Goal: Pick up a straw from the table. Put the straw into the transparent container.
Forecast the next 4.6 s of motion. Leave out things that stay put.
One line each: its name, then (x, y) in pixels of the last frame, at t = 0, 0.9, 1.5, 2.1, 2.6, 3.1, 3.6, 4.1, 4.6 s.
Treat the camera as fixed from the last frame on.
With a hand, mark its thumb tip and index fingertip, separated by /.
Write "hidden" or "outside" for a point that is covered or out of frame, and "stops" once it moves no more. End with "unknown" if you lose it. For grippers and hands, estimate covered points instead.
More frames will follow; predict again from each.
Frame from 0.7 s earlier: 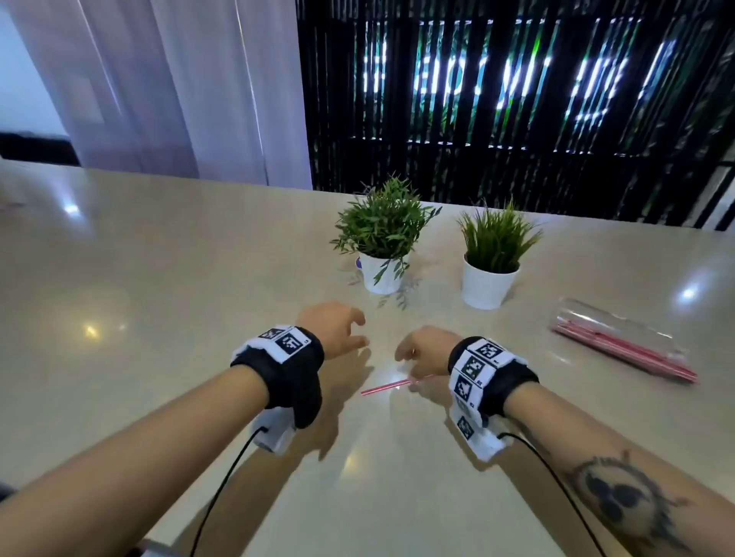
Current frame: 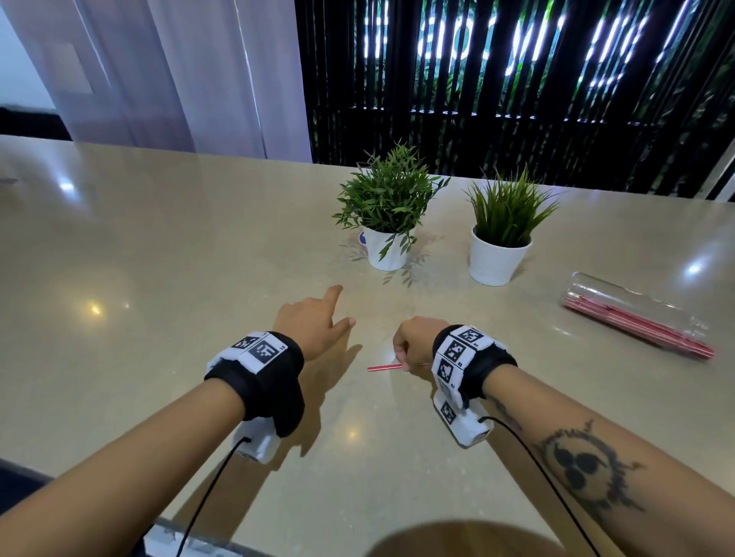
red-and-white striped straw: (397, 366) (480, 298) (689, 323) outside outside outside outside outside outside
transparent container of red straws: (635, 315) (635, 315) (635, 315) (635, 315) (635, 315) (636, 314) (642, 308) (679, 264) (646, 236)
left hand: (355, 313)/(341, 282) (410, 280)/(408, 255) (596, 286)/(590, 261) (643, 323)/(654, 273) (635, 345)/(653, 285) (621, 338)/(635, 301) (635, 336)/(639, 296) (680, 294)/(647, 250) (677, 260)/(610, 216)
right hand: (414, 363)/(407, 368) (473, 283)/(473, 290) (677, 306)/(676, 301) outside outside outside outside outside outside

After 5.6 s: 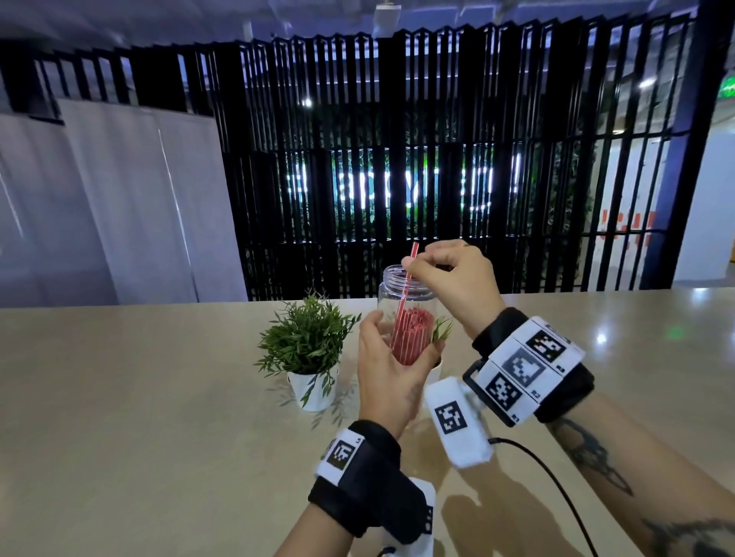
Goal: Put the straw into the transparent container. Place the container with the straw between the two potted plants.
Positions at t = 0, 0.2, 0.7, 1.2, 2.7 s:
transparent container of red straws: (405, 339) (405, 343) (402, 353) (400, 381) (364, 375)
left hand: (445, 339)/(390, 306) (443, 342)/(386, 308) (431, 349)/(397, 313) (421, 379)/(406, 341) (373, 386)/(357, 364)
right hand: (405, 254)/(405, 267) (423, 225)/(424, 219) (425, 374)/(430, 346) (399, 414)/(403, 356) (372, 389)/(376, 364)

